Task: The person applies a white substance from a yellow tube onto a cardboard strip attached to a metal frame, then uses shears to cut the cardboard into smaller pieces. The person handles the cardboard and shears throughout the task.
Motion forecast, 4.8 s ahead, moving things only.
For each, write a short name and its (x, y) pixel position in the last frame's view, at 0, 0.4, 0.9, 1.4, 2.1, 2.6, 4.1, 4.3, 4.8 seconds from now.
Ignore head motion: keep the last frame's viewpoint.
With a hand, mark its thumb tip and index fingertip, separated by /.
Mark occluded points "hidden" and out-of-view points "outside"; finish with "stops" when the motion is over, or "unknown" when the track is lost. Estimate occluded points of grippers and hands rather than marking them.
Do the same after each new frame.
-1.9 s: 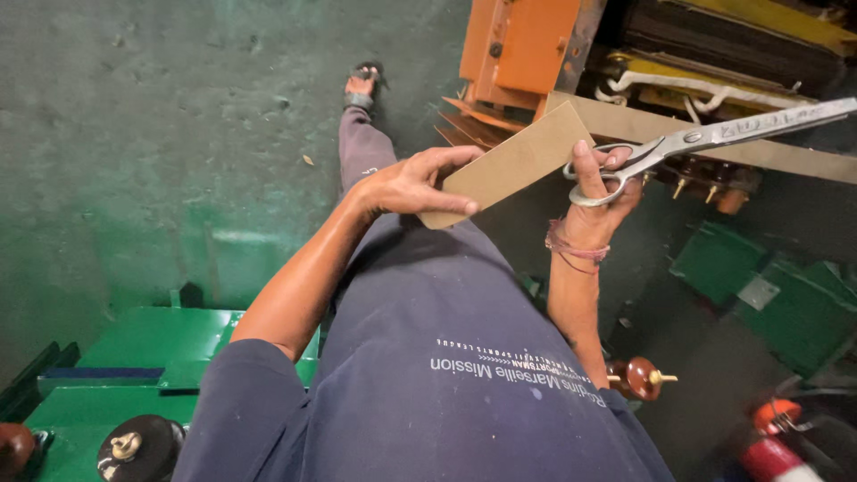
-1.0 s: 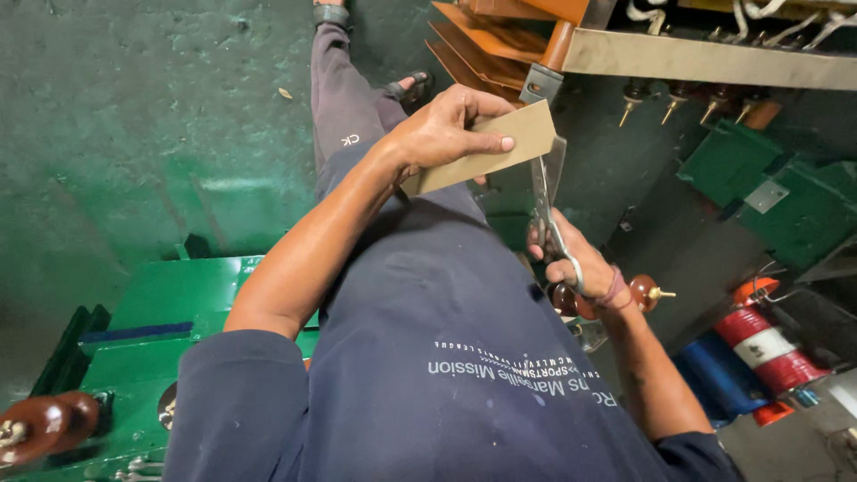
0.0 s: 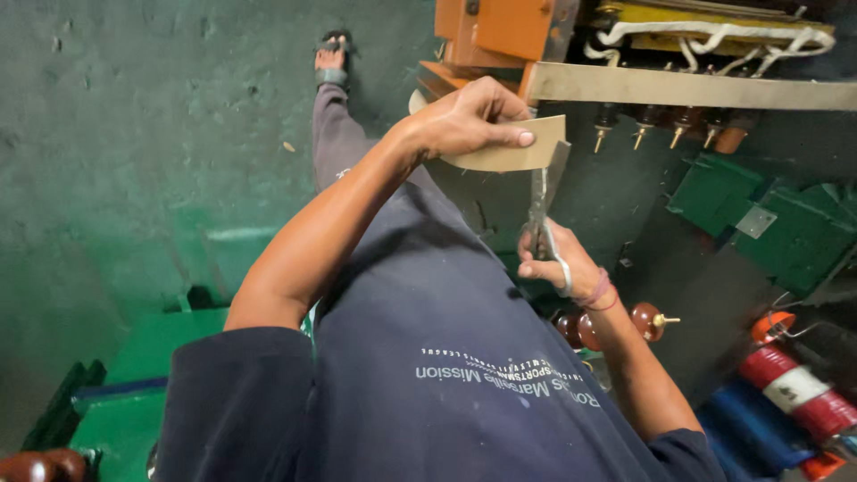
tan cardboard strip: (489, 151) (477, 187) (472, 197) (459, 199) (452, 201) (462, 207) (534, 254) (489, 233) (447, 220)
large metal shears: (540, 212) (521, 231) (514, 228) (506, 224) (499, 218) (504, 219) (598, 296) (574, 283) (470, 294)
left hand: (528, 144)/(525, 146) (512, 176)/(516, 177) (502, 184)/(501, 190) (488, 184)/(484, 191) (483, 188)/(484, 192) (496, 196)/(494, 202) (496, 286)/(505, 275) (487, 245)/(509, 242) (458, 234)/(462, 225)
right hand: (516, 270)/(530, 248) (498, 281)/(509, 254) (491, 276)/(511, 263) (485, 274)/(512, 261) (475, 266)/(501, 253) (482, 269)/(504, 254) (535, 309)/(543, 305) (508, 302)/(527, 299) (444, 350)/(451, 299)

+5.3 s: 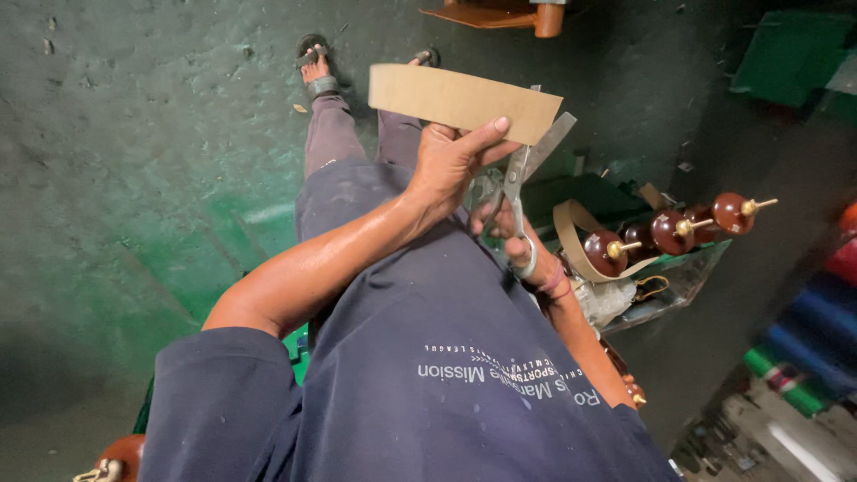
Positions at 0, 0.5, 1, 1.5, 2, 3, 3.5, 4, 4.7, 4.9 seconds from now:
tan cardboard strip: (458, 102) (434, 93) (423, 91) (429, 97) (431, 98) (462, 79) (430, 41) (438, 33) (439, 43) (458, 91)
large metal shears: (516, 181) (512, 173) (503, 171) (502, 170) (501, 171) (517, 185) (495, 168) (490, 163) (490, 177) (534, 157)
left hand: (501, 124)/(502, 112) (494, 122)/(495, 112) (485, 119)/(487, 109) (479, 118)/(478, 107) (478, 123)/(477, 111) (491, 150)/(503, 150) (470, 116)/(460, 141) (470, 128)/(464, 126) (480, 113)/(470, 134) (485, 153)/(462, 179)
right hand: (514, 249)/(483, 212) (498, 242)/(482, 206) (484, 219)/(478, 208) (491, 213)/(481, 211) (485, 203)/(479, 223) (489, 257)/(513, 226) (476, 264)/(480, 185) (461, 236)/(479, 213) (485, 253)/(477, 220) (494, 199)/(491, 197)

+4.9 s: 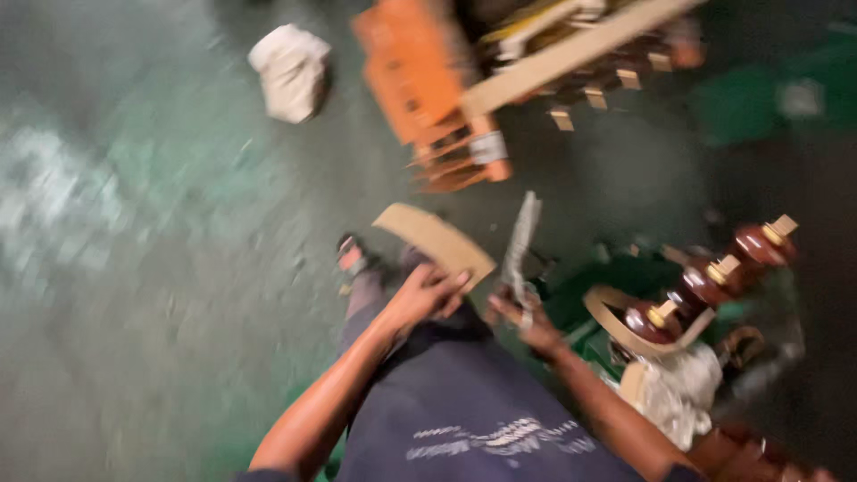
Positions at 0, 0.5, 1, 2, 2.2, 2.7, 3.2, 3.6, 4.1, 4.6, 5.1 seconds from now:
tan cardboard strip: (434, 238) (481, 264) (520, 243) (532, 169) (477, 155) (463, 154) (464, 158) (468, 156) (468, 156) (469, 162) (467, 163)
large metal shears: (516, 261) (513, 235) (584, 198) (585, 165) (534, 144) (794, 56) (510, 249) (473, 230) (474, 227) stops
left hand: (468, 272)/(460, 296) (488, 287)/(484, 278) (492, 245)/(498, 260) (489, 219)/(487, 208) (441, 201)/(441, 191) (422, 195)/(421, 184) (429, 209)/(425, 202) (436, 211)/(432, 207) (440, 211)/(436, 205) (443, 216)/(439, 212) (445, 218)/(441, 212)
right hand: (497, 303)/(497, 303) (485, 271)/(489, 267) (545, 245)/(549, 239) (537, 170)/(540, 175) (506, 157)/(515, 160) (710, 105)/(719, 110) (520, 276)/(514, 274) (491, 261)/(488, 256) (487, 261)/(494, 249) (483, 260)/(490, 248) (480, 252)/(491, 245)

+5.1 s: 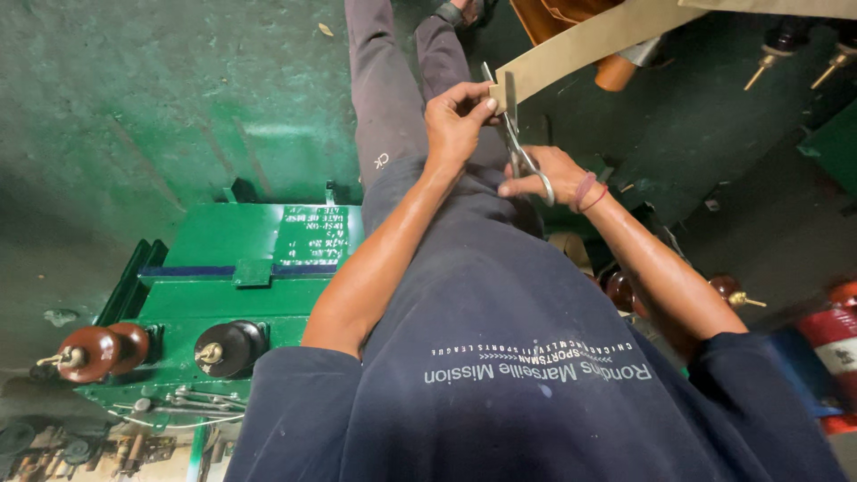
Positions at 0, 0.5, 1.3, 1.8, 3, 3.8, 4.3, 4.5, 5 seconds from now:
tan cardboard strip: (587, 43) (587, 42) (564, 45) (566, 66) (555, 95) (557, 94) (549, 61) (556, 49) (558, 45)
large metal shears: (513, 137) (515, 134) (512, 125) (513, 191) (487, 178) (467, 213) (483, 149) (485, 142) (491, 127)
left hand: (494, 99)/(495, 85) (495, 97)/(496, 83) (491, 101)/(493, 89) (491, 105)/(493, 108) (513, 138)/(504, 138) (516, 135)/(504, 145) (494, 94)/(484, 110) (488, 95)/(483, 106) (483, 96)/(477, 102)
right hand: (498, 190)/(516, 181) (502, 184)/(512, 170) (492, 191)/(528, 177) (483, 248)/(495, 217) (452, 200)/(451, 212) (449, 256)/(447, 228) (464, 219)/(478, 200) (464, 209)/(479, 193) (478, 181)/(493, 175)

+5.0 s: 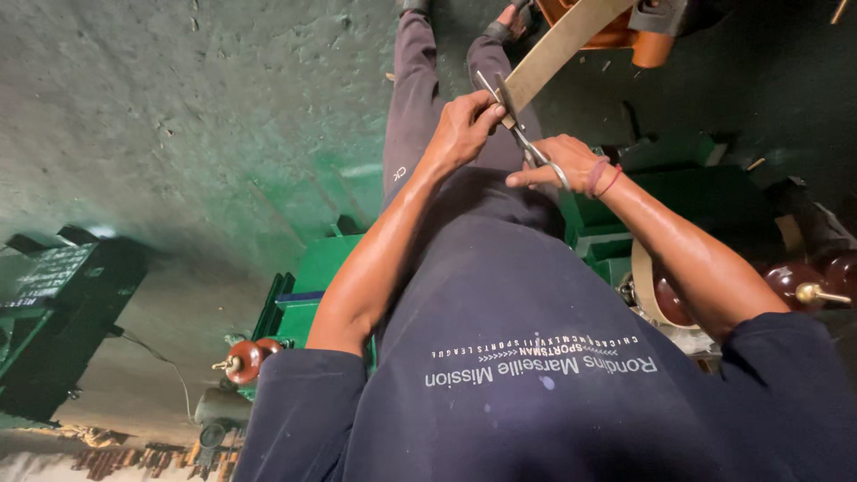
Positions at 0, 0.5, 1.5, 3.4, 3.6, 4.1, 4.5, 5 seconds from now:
tan cardboard strip: (562, 40) (615, 31) (678, 234) (790, 265) (811, 269) (777, 295) (696, 275) (610, 275)
large metal shears: (520, 131) (604, 171) (660, 260) outside outside outside (711, 303) (627, 289)
left hand: (499, 106)/(497, 112) (553, 124)/(549, 125) (787, 200)/(771, 207) (793, 264)/(786, 254) (808, 269)/(799, 259) (792, 309)/(781, 295) (717, 282)/(704, 272) (629, 277)/(623, 272)
right hand: (513, 184)/(533, 175) (561, 203)/(569, 204) (615, 248)/(638, 250) outside outside (813, 314)/(839, 318) (644, 345)/(663, 311) (584, 346)/(607, 317)

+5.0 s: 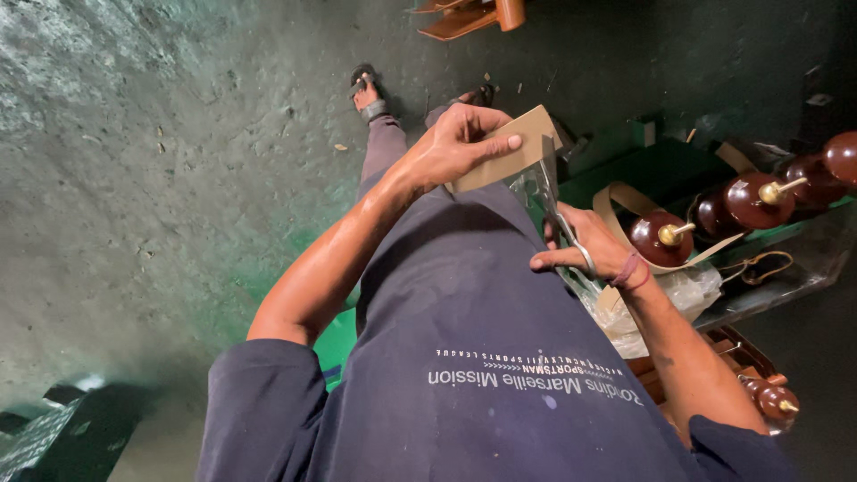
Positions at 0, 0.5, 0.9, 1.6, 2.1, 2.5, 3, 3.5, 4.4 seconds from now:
tan cardboard strip: (506, 154) (487, 168) (483, 168) (496, 171) (521, 163) (531, 168) (548, 171) (559, 180) (588, 187)
large metal shears: (552, 194) (524, 199) (516, 191) (524, 194) (538, 188) (551, 191) (563, 193) (574, 201) (573, 204)
left hand: (519, 144)/(519, 150) (506, 156)/(499, 166) (507, 155)/(496, 165) (525, 160)/(513, 169) (549, 148)/(538, 154) (572, 151)/(564, 151) (594, 162)/(582, 162) (607, 177)/(598, 169) (637, 186)/(621, 182)
right hand: (535, 265)/(550, 234) (506, 264)/(522, 225) (499, 258)/(520, 240) (500, 251)/(523, 240) (508, 231)/(530, 231) (524, 222)/(540, 232) (541, 220)/(537, 221) (552, 219)/(543, 218) (551, 214)/(551, 212)

